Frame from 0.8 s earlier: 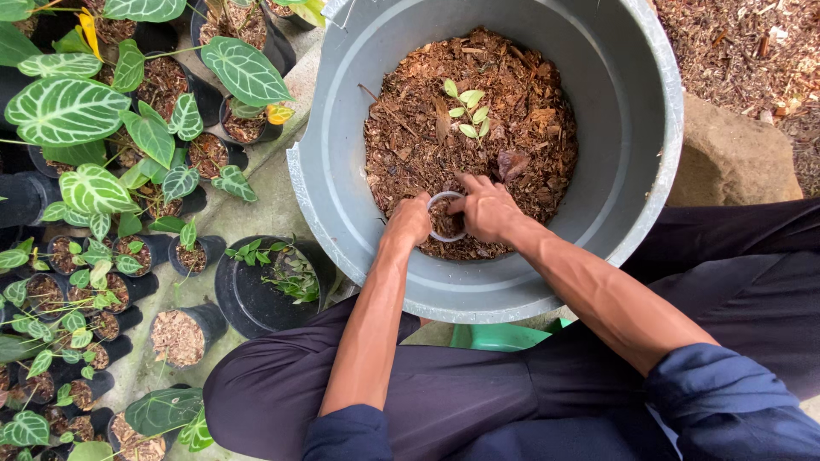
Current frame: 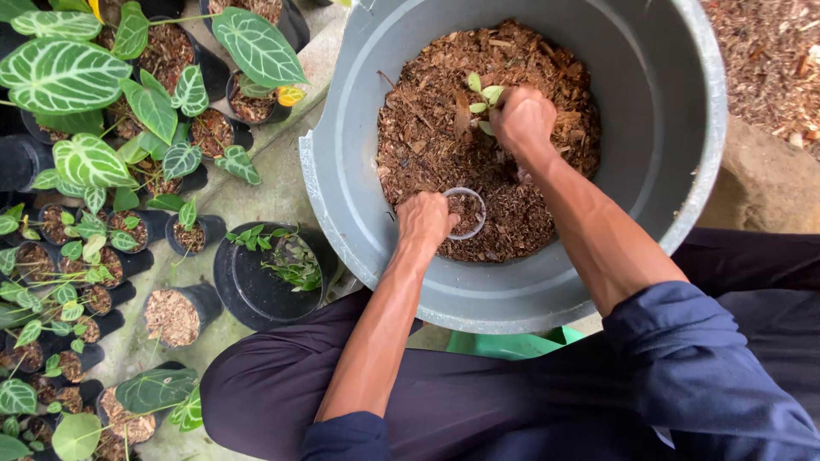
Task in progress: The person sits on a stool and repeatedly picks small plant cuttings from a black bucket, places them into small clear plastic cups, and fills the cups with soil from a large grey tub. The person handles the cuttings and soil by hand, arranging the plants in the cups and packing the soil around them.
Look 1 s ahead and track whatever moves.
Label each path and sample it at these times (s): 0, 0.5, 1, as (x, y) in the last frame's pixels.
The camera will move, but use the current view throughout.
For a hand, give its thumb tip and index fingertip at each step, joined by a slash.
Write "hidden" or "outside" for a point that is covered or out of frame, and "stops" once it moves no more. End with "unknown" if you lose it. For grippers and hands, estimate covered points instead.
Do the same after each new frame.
small plant cutting with pale green leaves: (486, 102) (497, 96) (504, 121)
left hand: (454, 217)/(435, 220) (442, 193)/(428, 189) (438, 202)/(437, 199)
right hand: (509, 110)/(503, 114) (505, 115)/(501, 122) (508, 137)/(507, 128)

